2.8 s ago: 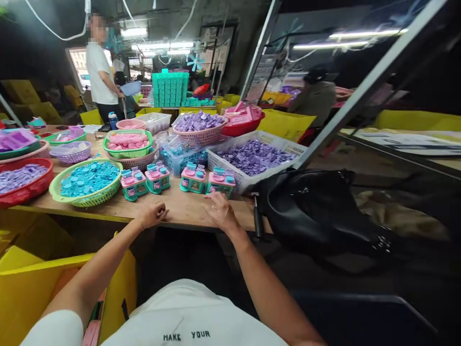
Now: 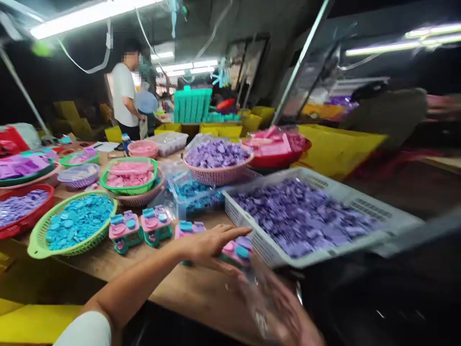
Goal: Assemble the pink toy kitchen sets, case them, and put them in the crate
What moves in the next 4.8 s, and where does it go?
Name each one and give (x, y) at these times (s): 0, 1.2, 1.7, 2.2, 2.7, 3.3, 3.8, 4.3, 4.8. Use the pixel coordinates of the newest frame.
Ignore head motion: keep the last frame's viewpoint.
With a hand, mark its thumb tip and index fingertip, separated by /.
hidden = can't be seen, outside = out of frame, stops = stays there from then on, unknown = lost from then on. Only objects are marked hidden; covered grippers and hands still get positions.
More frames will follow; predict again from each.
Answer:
pink and teal toy kitchen set: (238, 253) (231, 239) (232, 240) (234, 242) (231, 254) (241, 269) (249, 276) (244, 274) (241, 272)
clear plastic toy cover: (263, 303) (281, 309) (256, 289) (228, 266) (266, 293) (278, 281) (247, 272) (247, 272) (244, 268)
left hand: (240, 273)/(252, 225) (233, 245)/(223, 221) unknown
right hand: (260, 294)/(259, 266) (229, 275)/(228, 281) (151, 176)/(154, 181) (242, 248)/(247, 238) (257, 302)/(249, 277) (266, 301)/(269, 247) (244, 293)/(230, 246) (244, 292)/(230, 247) (239, 293)/(226, 246)

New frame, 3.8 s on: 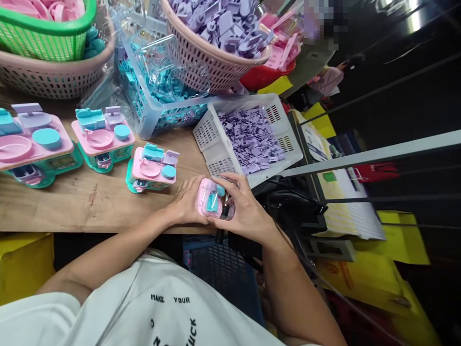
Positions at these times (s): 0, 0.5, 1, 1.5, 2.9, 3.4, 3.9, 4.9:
pink and teal toy kitchen set: (210, 199) (210, 200) (209, 199) (210, 199) (192, 200) (195, 207) (196, 200) (210, 192)
clear plastic toy cover: (220, 202) (221, 202) (220, 199) (217, 198) (199, 199) (204, 204) (206, 195) (225, 188)
right hand: (211, 216)/(211, 180) (211, 216)/(211, 181) (209, 218)/(205, 180) (206, 217)/(201, 178) (191, 203)/(211, 171) (221, 203)/(200, 185) (235, 200)/(212, 177) (135, 216)/(131, 220)

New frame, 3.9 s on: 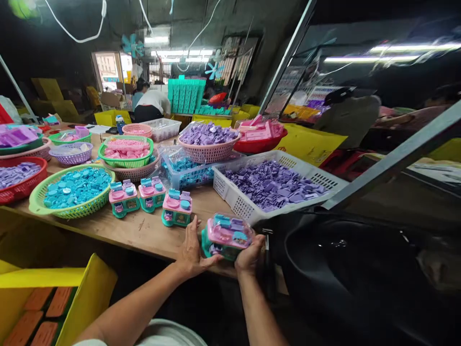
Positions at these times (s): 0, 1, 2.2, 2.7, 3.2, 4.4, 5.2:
pink and teal toy kitchen set: (226, 239) (241, 235) stops
pink and teal toy kitchen set: (177, 209) (177, 209) (177, 209) (177, 209) (177, 209) (181, 222) (178, 226)
clear plastic toy cover: (231, 231) (246, 222) (246, 222) (246, 222) (246, 222) (246, 222) hidden
clear plastic toy cover: hidden hidden hidden hidden (170, 155) (236, 241) (210, 221)
left hand: (221, 259)/(197, 217) (143, 161)/(136, 159) (137, 160)/(136, 158) (143, 153)/(143, 154) (175, 164)/(175, 167) (195, 256)/(184, 206) (174, 237)/(171, 196)
right hand: (263, 235)/(241, 219) (168, 236)/(166, 241) (202, 257)/(199, 255) unknown

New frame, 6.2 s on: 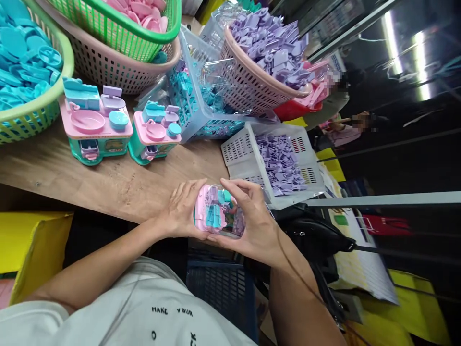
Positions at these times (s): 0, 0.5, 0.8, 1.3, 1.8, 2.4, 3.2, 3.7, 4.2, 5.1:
pink and teal toy kitchen set: (210, 209) (212, 209) (212, 209) (212, 209) (212, 210) (212, 211) (200, 205) (208, 166) (222, 155) (223, 164)
pink and teal toy kitchen set: (156, 133) (156, 133) (156, 133) (156, 133) (156, 133) (156, 133) (156, 133) (156, 133) (156, 133) (162, 141)
clear plastic toy cover: (225, 211) (226, 211) (227, 211) (228, 212) (227, 212) (223, 212) (206, 203) (213, 158) (227, 150) (229, 154)
clear plastic toy cover: hidden hidden hidden hidden hidden hidden hidden hidden (198, 48) (190, 185)
left hand: (214, 238)/(210, 182) (218, 240)/(210, 182) (217, 239)/(211, 182) (217, 239)/(211, 183) (217, 239)/(211, 183) (216, 239)/(211, 185) (200, 232)/(194, 178) (198, 165)/(197, 155) (203, 85)/(200, 59) (195, 156)/(200, 120)
right hand: (209, 232)/(221, 181) (208, 231)/(212, 180) (207, 233)/(218, 182) (208, 234)/(218, 181) (209, 233)/(214, 183) (210, 231)/(205, 181) (196, 220)/(223, 185) (208, 162)/(240, 144) (222, 151)/(243, 135) (216, 188)/(214, 174)

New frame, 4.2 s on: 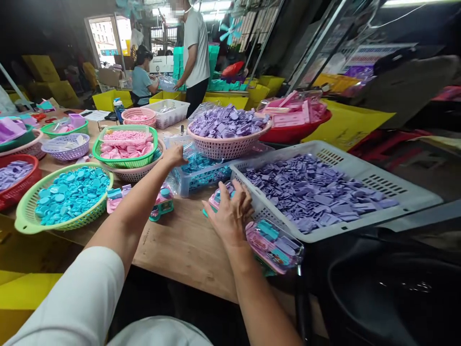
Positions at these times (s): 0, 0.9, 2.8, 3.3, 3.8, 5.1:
pink and teal toy kitchen set: (161, 202) (165, 204) (185, 226) (185, 226) (185, 226) (187, 221)
clear plastic toy cover: (180, 147) (199, 233) (197, 264) (197, 264) (197, 264) (214, 260)
light blue basket of clear covers: (167, 83) (167, 83) hidden hidden (90, 145) (90, 145)
left hand: (188, 162)/(183, 151) (179, 209)/(177, 187) unknown
right hand: (208, 199)/(220, 184) (212, 231)/(207, 218) unknown

